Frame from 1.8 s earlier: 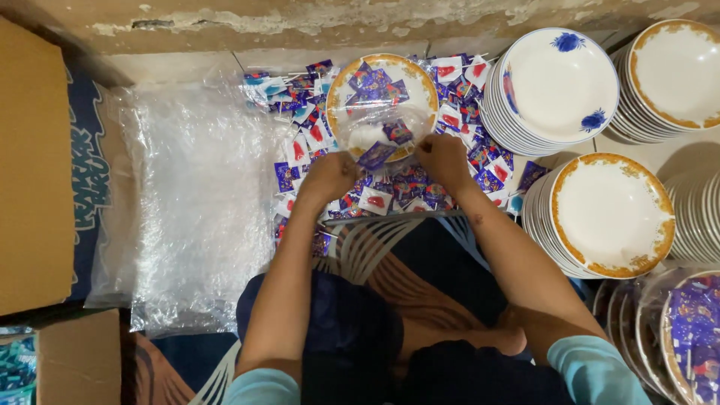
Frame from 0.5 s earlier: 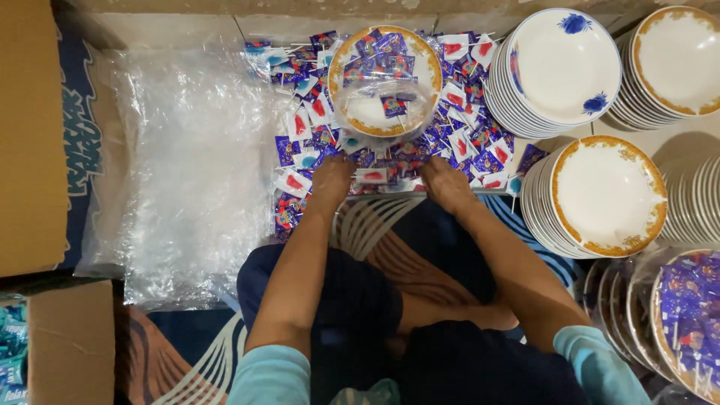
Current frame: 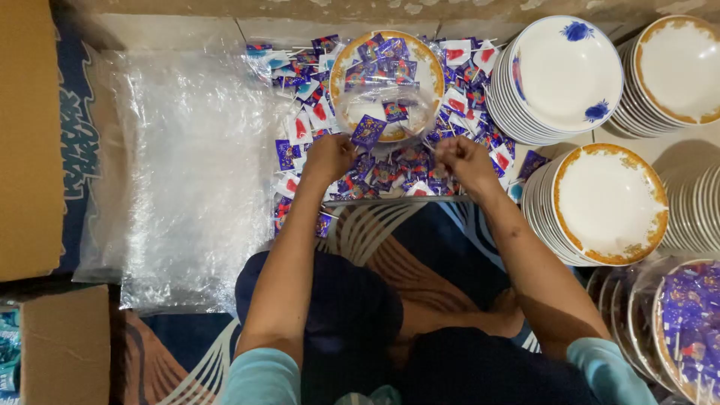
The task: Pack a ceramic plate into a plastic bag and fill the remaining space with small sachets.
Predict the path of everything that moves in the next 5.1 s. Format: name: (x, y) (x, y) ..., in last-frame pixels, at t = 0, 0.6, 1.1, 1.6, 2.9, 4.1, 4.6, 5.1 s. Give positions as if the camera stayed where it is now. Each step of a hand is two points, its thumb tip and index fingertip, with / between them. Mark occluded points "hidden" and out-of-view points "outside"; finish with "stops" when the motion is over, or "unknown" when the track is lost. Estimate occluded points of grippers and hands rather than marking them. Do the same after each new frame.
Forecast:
purple lollipop sachet: (368, 132) (369, 112) (365, 113) (365, 113) (365, 113) hidden hidden hidden
purple lollipop sachet: (415, 136) (392, 115) (391, 117) (391, 117) (391, 117) hidden hidden hidden
purple lollipop sachet: hidden hidden hidden hidden (363, 153) (380, 109) (372, 116) (379, 112)
purple lollipop sachet: hidden hidden hidden hidden (418, 180) (397, 112) stops
left hand: (353, 156)/(354, 154) (358, 129)/(361, 121) (364, 177)/(375, 168) (373, 163)/(376, 166) (345, 168)/(342, 172) (367, 115)/(366, 113) (370, 136)/(366, 136) (365, 122)/(369, 115)
right hand: (438, 156)/(438, 149) (408, 130)/(408, 123) (426, 193)/(411, 191) (415, 197)/(411, 193) (437, 179)/(435, 180) (407, 124)/(402, 117) (410, 122)/(407, 117) (409, 133)/(403, 112)

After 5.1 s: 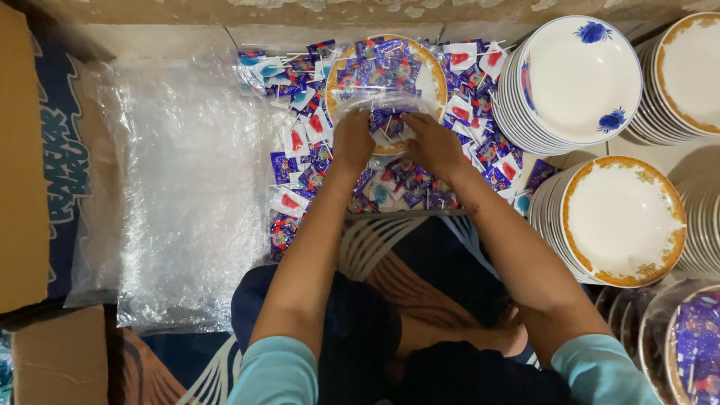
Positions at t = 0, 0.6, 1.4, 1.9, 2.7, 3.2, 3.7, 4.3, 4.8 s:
purple lollipop sachet: hidden hidden (355, 179) (374, 139) (373, 114) hidden hidden hidden hidden
purple lollipop sachet: hidden hidden (416, 175) (406, 132) (392, 116) hidden hidden hidden hidden
purple lollipop sachet: hidden hidden hidden hidden hidden hidden hidden (347, 177) (369, 118)
purple lollipop sachet: hidden hidden hidden hidden hidden hidden hidden (422, 171) (401, 115)
left hand: (364, 129)/(368, 120) (365, 194)/(375, 191) (337, 177)/(341, 172) (354, 154)/(352, 155) (356, 123)/(362, 118) (366, 189)/(377, 167) (360, 175)/(360, 171) (331, 187)/(332, 182) (364, 135)/(365, 133)
right hand: (410, 142)/(404, 119) (418, 177)/(404, 164) (430, 179)/(435, 176) (415, 152)/(419, 152) (401, 122)/(403, 106) (417, 176)/(403, 165) (419, 178)/(416, 170) (435, 185)/(442, 177) (408, 131)/(407, 122)

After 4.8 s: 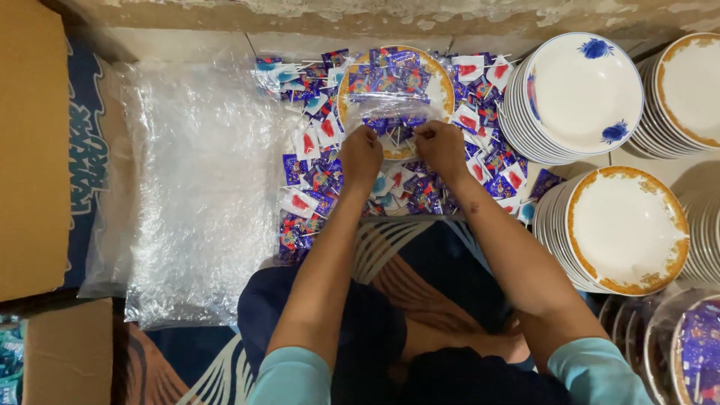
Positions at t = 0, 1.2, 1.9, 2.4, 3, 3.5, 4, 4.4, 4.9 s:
purple lollipop sachet: hidden hidden (376, 141) (387, 125) hidden hidden hidden hidden hidden
purple lollipop sachet: hidden (435, 169) (421, 142) (401, 131) hidden hidden hidden hidden hidden
purple lollipop sachet: hidden hidden hidden hidden hidden hidden (349, 178) (372, 149) (377, 128)
purple lollipop sachet: hidden hidden hidden hidden hidden (405, 185) (400, 176) (417, 155) (398, 133)
left hand: (374, 141)/(375, 140) (364, 179)/(364, 180) (358, 163)/(357, 163) (378, 136)/(378, 132) (349, 180)/(353, 180) (343, 191)/(334, 190) (336, 200)/(330, 195) (357, 173)/(356, 169) (374, 144)/(368, 142)
right hand: (416, 139)/(415, 131) (441, 181)/(443, 174) (441, 153)/(446, 154) (408, 132)/(411, 129) (404, 186)/(398, 181) (410, 201)/(408, 198) (418, 199)/(415, 193) (427, 178)/(423, 180) (412, 145)/(410, 138)

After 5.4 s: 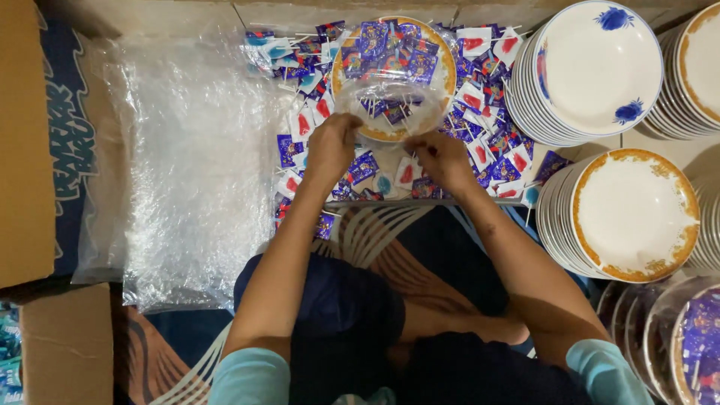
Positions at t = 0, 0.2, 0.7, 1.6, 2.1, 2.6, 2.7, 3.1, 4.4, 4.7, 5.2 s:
purple lollipop sachet: hidden hidden hidden hidden (375, 119) (383, 101) hidden hidden hidden hidden hidden
purple lollipop sachet: hidden hidden hidden hidden (415, 116) (394, 112) hidden hidden hidden hidden hidden
purple lollipop sachet: hidden hidden hidden hidden hidden hidden hidden hidden (369, 121) (370, 106) hidden
purple lollipop sachet: hidden hidden hidden hidden hidden hidden hidden (409, 179) (412, 129) (402, 104) (392, 111)
left hand: (353, 133)/(362, 125) (333, 164)/(336, 157) (345, 166)/(353, 153) (352, 160)/(352, 158) (371, 142)/(366, 141) (369, 110)/(374, 98) (361, 121)/(373, 111) (342, 166)/(345, 162) (356, 151)/(354, 144) (376, 125)/(365, 117) (372, 115)/(374, 112)
right hand: (416, 150)/(407, 141) (398, 187)/(381, 182) (417, 180)/(402, 160) (445, 169)/(441, 165) (431, 137)/(439, 136) (413, 110)/(405, 105) (416, 130)/(413, 124) (425, 166)/(424, 165) (418, 156)/(428, 153) (404, 117)/(408, 121) (415, 125)/(406, 112)

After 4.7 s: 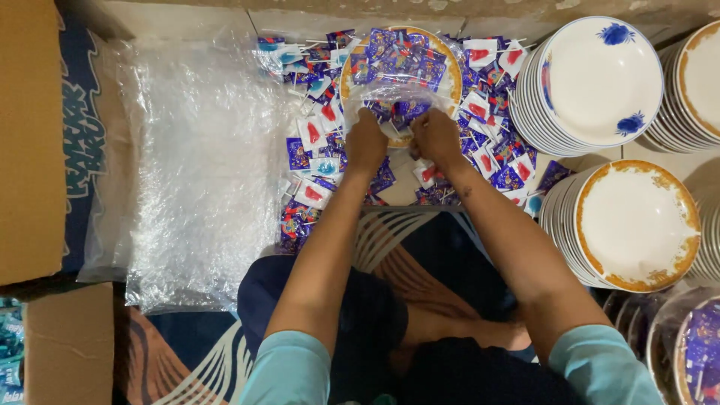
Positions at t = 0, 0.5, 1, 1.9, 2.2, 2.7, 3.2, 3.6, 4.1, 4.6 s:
blue lollipop sachet: (325, 166) (325, 166) (332, 164) (347, 152) (353, 157) (352, 167) (379, 121) (391, 109) hidden hidden
red lollipop sachet: (426, 172) (426, 172) (426, 172) (417, 167) (399, 175) (406, 178) (411, 120) (406, 118) hidden hidden
purple lollipop sachet: hidden hidden hidden hidden hidden hidden hidden hidden (352, 187) (371, 173)
left hand: (384, 130)/(374, 122) (381, 120)/(382, 117) (324, 175)/(322, 159) (331, 166)/(333, 161) (335, 169)/(338, 165) (329, 189)/(335, 181) (374, 151)/(376, 146) (383, 117)/(383, 112) (338, 153)/(345, 147) (364, 182)/(362, 166)
right hand: (412, 124)/(415, 127) (424, 132)/(415, 118) (440, 181)/(431, 166) (426, 176)/(428, 172) (431, 180)/(430, 173) (428, 179)/(427, 175) (416, 142)/(414, 143) (419, 117)/(420, 106) (436, 175)/(431, 167) (425, 187)/(426, 173)

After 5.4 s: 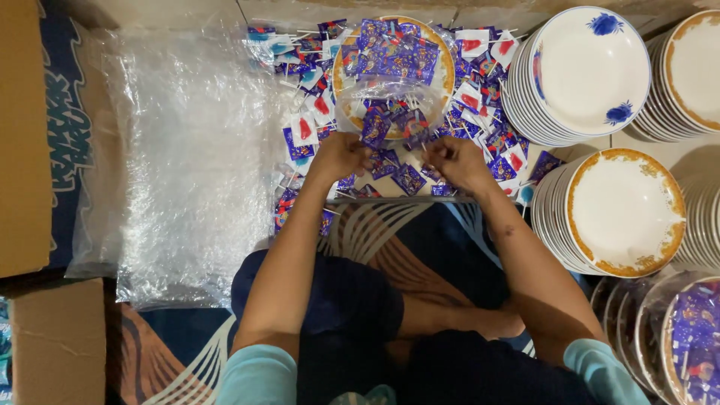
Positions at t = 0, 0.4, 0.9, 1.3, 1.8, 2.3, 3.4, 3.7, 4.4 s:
purple lollipop sachet: (412, 127) (398, 110) hidden hidden hidden hidden hidden hidden hidden
purple lollipop sachet: hidden hidden hidden hidden hidden hidden (351, 153) (350, 152) (380, 105)
purple lollipop sachet: hidden hidden hidden hidden hidden hidden (427, 159) (421, 157) (411, 108)
left hand: (371, 153)/(369, 156) (373, 129)/(371, 127) (371, 130)/(367, 111) (366, 119)/(362, 114) (368, 135)/(371, 130) (355, 136)/(367, 131) (342, 166)/(343, 154) (339, 166)/(344, 153) (378, 128)/(373, 119)
right hand: (425, 158)/(426, 155) (411, 122)/(414, 123) (413, 126)/(412, 117) (410, 132)/(408, 124) (399, 148)/(393, 138) (414, 145)/(403, 133) (419, 178)/(420, 174) (409, 179)/(419, 182) (402, 134)/(417, 140)

